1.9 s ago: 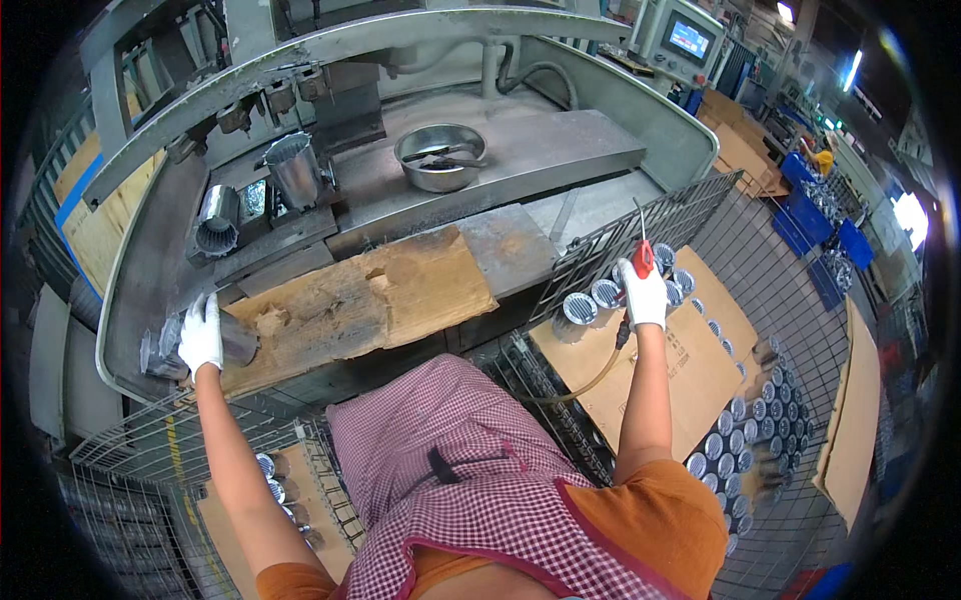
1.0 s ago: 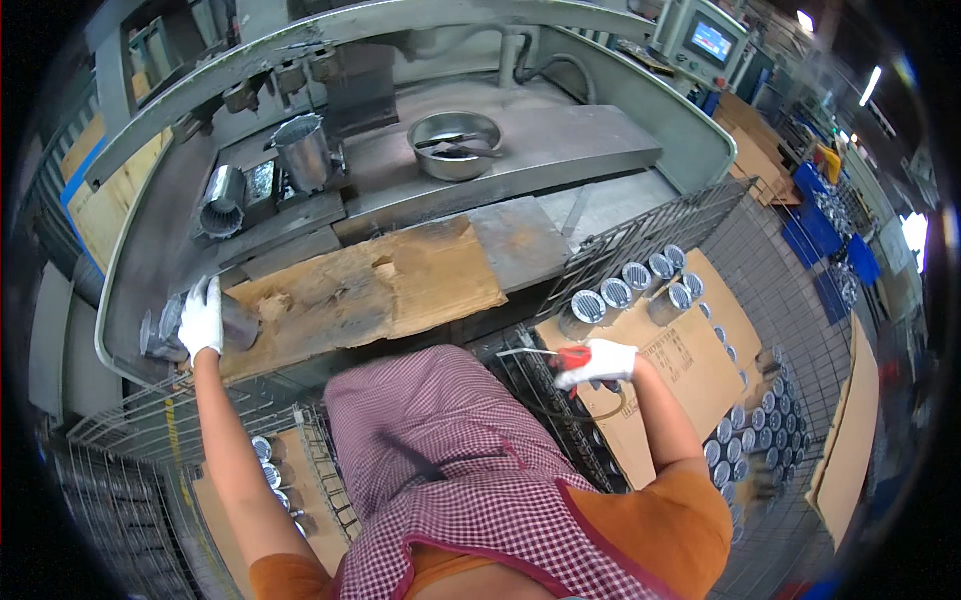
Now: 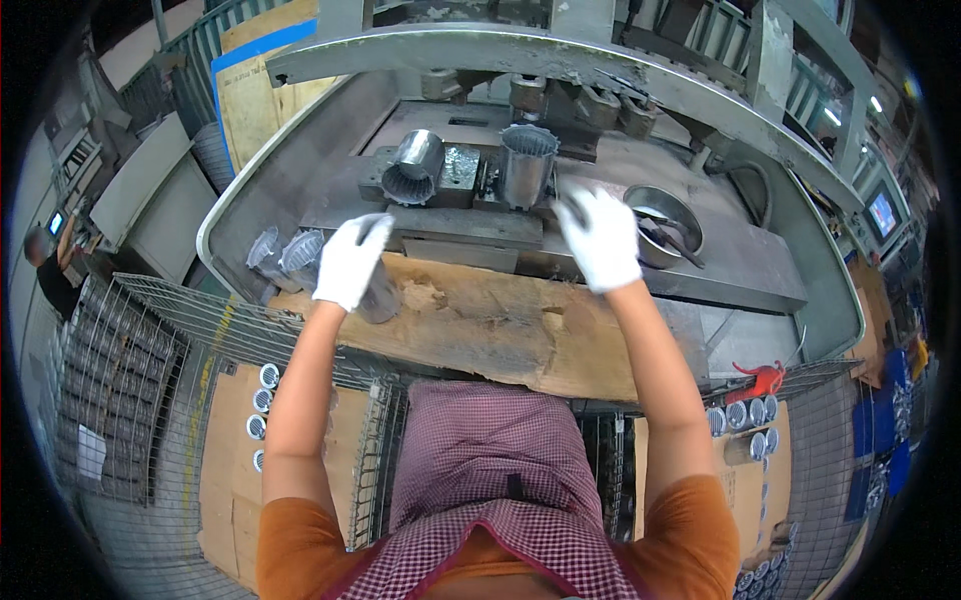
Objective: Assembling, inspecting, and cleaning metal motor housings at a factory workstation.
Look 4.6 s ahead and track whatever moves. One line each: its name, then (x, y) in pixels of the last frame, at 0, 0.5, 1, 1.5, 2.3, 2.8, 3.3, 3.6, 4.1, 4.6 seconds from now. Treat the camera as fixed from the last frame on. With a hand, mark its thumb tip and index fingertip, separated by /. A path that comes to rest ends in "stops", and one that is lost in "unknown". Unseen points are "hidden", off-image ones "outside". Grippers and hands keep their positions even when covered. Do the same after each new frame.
red air blow gun: (763, 381) (763, 381) (763, 381) (763, 381) (763, 381) (763, 381) (769, 373) (649, 390) (620, 384) (623, 380)
finned metal motor housing: (526, 165) (516, 245) (515, 313) (515, 313) (515, 313) (515, 313) (521, 314) (589, 331) (577, 331) (575, 336)
finned metal motor housing: (413, 167) (415, 159) (495, 179) (528, 176) stops
finned metal motor housing: (371, 292) (371, 292) (371, 292) (371, 292) (409, 171) stops
left hand: (387, 226)/(380, 217) (448, 177)/(426, 180) (503, 191)/(494, 184) (446, 175)/(431, 170) (399, 170)/(407, 161) (445, 190)/(418, 178) (540, 322)/(524, 278) (595, 358)/(603, 320) (589, 361)/(588, 325) (583, 367)/(581, 329)
right hand: (558, 208)/(566, 190) (507, 257)/(515, 250) (525, 268)/(545, 257) (516, 204)/(538, 208) (730, 340)/(735, 340) (732, 348)/(733, 352) (760, 365)/(776, 369) (632, 392)/(637, 382) (603, 388)/(607, 379) (605, 388)/(615, 375)

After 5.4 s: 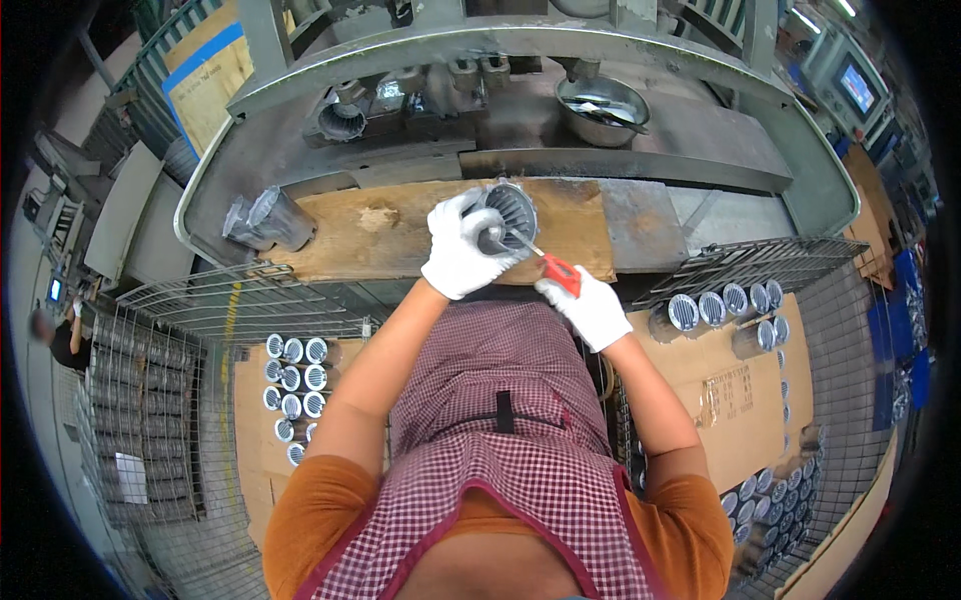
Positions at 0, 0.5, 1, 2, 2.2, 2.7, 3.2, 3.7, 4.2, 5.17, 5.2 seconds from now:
red air blow gun: (560, 274) (769, 238) (754, 242) stops
finned metal motor housing: (506, 222) (454, 211) (454, 211) (454, 211) (454, 211) (454, 211) (451, 210) (522, 287) (563, 328) (610, 319) (618, 321)
dark-handled brush: (616, 120) (616, 120) (616, 120) (475, 76) (505, 56) (606, 97) (616, 119) (608, 117) stops
left hand: (516, 250)/(498, 222) (367, 196)/(346, 183) (375, 216)/(356, 204) (380, 217)/(373, 211) (378, 218)/(372, 212) (379, 220)/(372, 214) (464, 226)/(435, 197) (517, 337)/(485, 296) (527, 379)/(519, 339) (528, 375)/(542, 282) (515, 366)/(526, 272)
right hand: (542, 288)/(559, 278) (752, 227)/(773, 236) (632, 135)/(663, 123) (484, 92)/(494, 81) (498, 61)/(508, 55) (632, 88)/(642, 88) (626, 135)/(644, 125) (594, 284)/(589, 276) (598, 301)/(558, 282) (660, 325)/(624, 280) (657, 328)/(632, 282)

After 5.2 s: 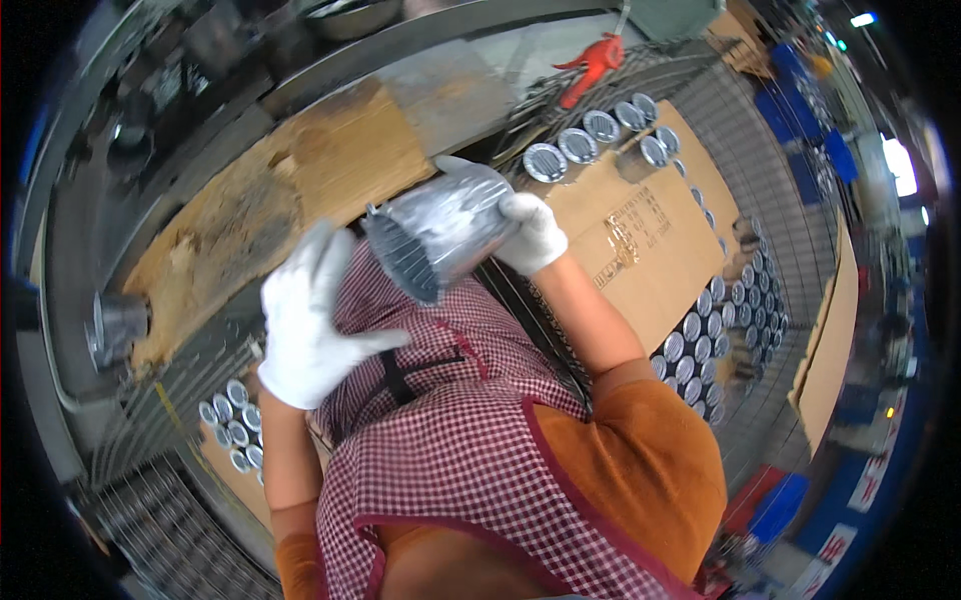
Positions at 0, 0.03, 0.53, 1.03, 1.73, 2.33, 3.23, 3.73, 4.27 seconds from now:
finned metal motor housing: (440, 232) (453, 227) (621, 188) (619, 178) (614, 185) (614, 166) (625, 175) stops
finned metal motor housing: (123, 318) (123, 318) (123, 318) (123, 318) (123, 318) (123, 318) (121, 302) (133, 288) (140, 288)
left hand: (390, 335)/(338, 232) (374, 329)/(319, 228) (234, 229)/(211, 217) (231, 234)/(211, 222) (232, 233)/(217, 225) (229, 232)/(215, 227) (109, 285)/(99, 295) (154, 231)/(134, 227) (211, 209)/(189, 206)
right hand: (512, 207)/(449, 168) (511, 211)/(463, 164) (613, 177)/(635, 159) (615, 185)/(648, 176) (620, 180)/(615, 182) (615, 163)/(612, 166) (499, 59)/(510, 64) (511, 36)/(528, 34) (512, 30)/(531, 27)

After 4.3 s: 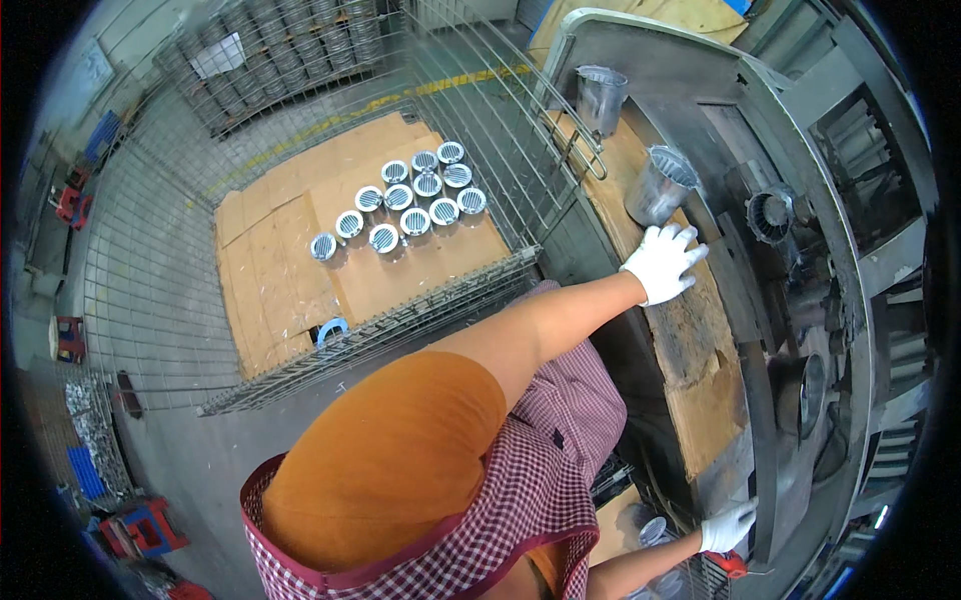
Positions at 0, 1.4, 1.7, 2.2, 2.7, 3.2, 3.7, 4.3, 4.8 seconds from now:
finned metal motor housing: (634, 582) (634, 582) (634, 582) (629, 576) (601, 567) (616, 521) (618, 520) (610, 509) (615, 522)
left hand: (695, 279)/(698, 250) (677, 272)/(677, 246) (672, 264)/(669, 242) (669, 255)/(666, 235) (680, 275)/(684, 257) (587, 530)/(669, 511) (618, 511)/(663, 500) (618, 513)/(671, 497) (616, 524)/(677, 503)
right hand: (757, 501)/(754, 509) (742, 499)/(732, 507) (740, 492)/(733, 499) (639, 574)/(630, 591) (612, 581)/(602, 586) (637, 533)/(640, 502) (647, 531)/(665, 509) (637, 519)/(635, 488) (636, 525)/(651, 505)

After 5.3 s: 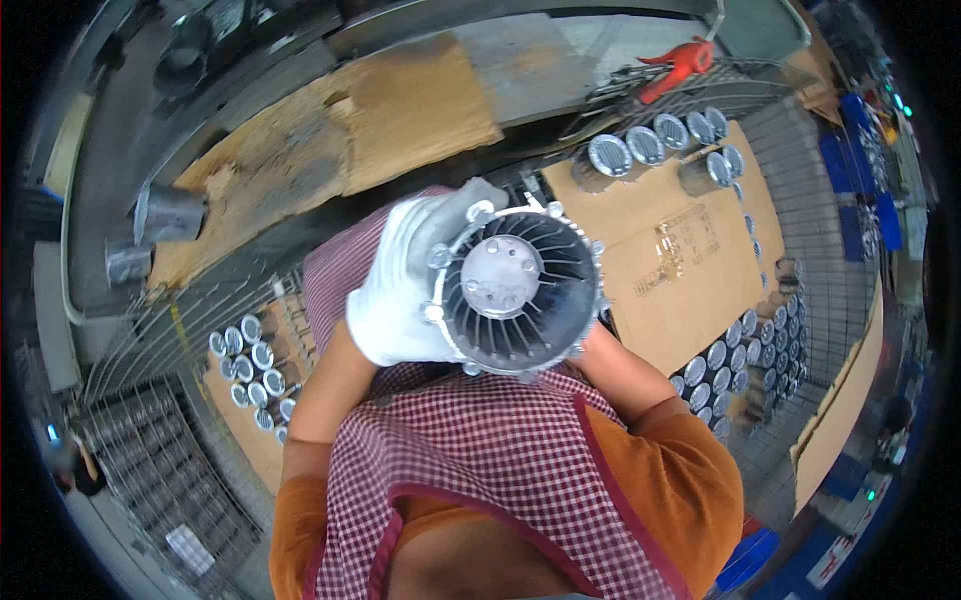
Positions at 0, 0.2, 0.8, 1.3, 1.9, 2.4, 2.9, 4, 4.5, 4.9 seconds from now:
finned metal motor housing: (515, 288) (524, 237) (676, 181) stops
finned metal motor housing: outside outside outside outside outside (257, 51) (291, 140) stops
finned metal motor housing: (183, 63) (183, 63) (183, 63) (183, 63) (183, 63) (151, 93) (161, 68) (216, 20) stops
finned metal motor housing: (170, 214) (170, 214) (170, 214) (170, 214) (170, 214) (170, 214) (170, 214) (172, 218) (144, 98) (146, 115)
left hand: (493, 318)/(485, 204) (406, 233)/(394, 161) (296, 156)/(275, 142) (315, 157)/(295, 146) (293, 147)/(276, 137) (179, 79)/(169, 102) (184, 71)/(172, 81) (151, 194)/(165, 198) (168, 79)/(163, 88) (188, 83)/(168, 102)
right hand: (534, 247)/(501, 214) (586, 219)/(579, 223) (681, 186)/(691, 179) (685, 183)/(697, 192) (310, 17)/outside (224, 61)/(238, 47) (273, 115)/(293, 74) (287, 42)/(312, 30) (592, 45)/(601, 50) (594, 40)/(604, 43)

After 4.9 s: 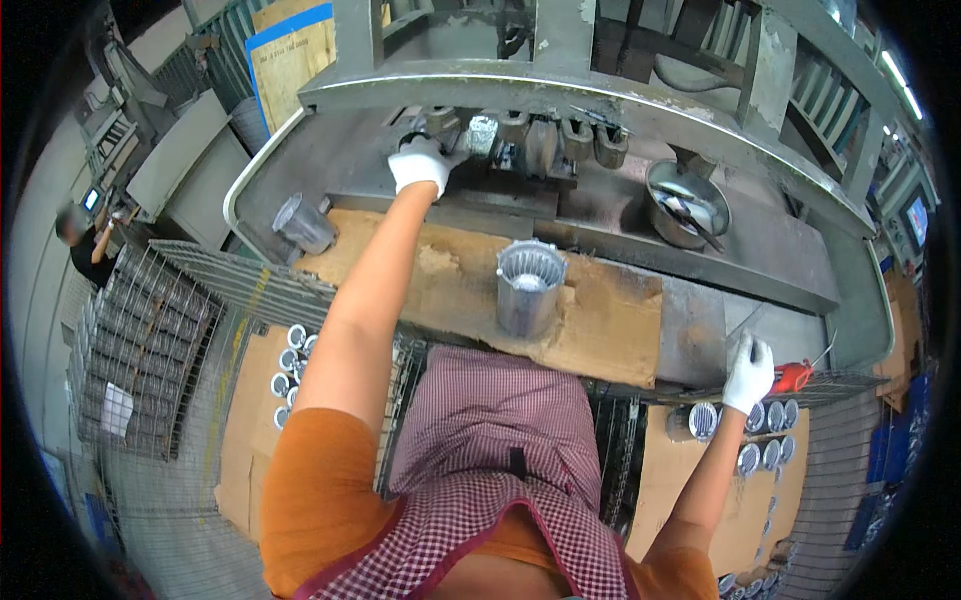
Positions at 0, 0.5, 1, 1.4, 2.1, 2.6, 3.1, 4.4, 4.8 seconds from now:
red air blow gun: (791, 376) (801, 373) (631, 383) (613, 380) (605, 385) (716, 370) (788, 382) stops
finned metal motor housing: (529, 288) (558, 278) (596, 313) (582, 314) (572, 317) (546, 314) (518, 287) stops
dark-handled brush: (695, 225) (695, 225) (695, 225) (695, 225) (695, 225) (695, 225) (695, 225) (683, 200) (583, 112)
left hand: (465, 154)/(437, 149) (573, 314)/(564, 252) (597, 337)/(611, 304) (584, 332)/(586, 304) (570, 338)/(571, 310) (554, 340)/(548, 297) (435, 241)/(419, 221) (439, 254)/(434, 248) (438, 255)/(434, 250)
right hand: (747, 336)/(751, 338) (788, 364)/(797, 363) (612, 383)/(628, 371) (601, 381)/(624, 381) (579, 394)/(609, 393) (690, 364)/(704, 361) (773, 375)/(799, 390) (687, 216)/(695, 211) (595, 128)/(607, 124)

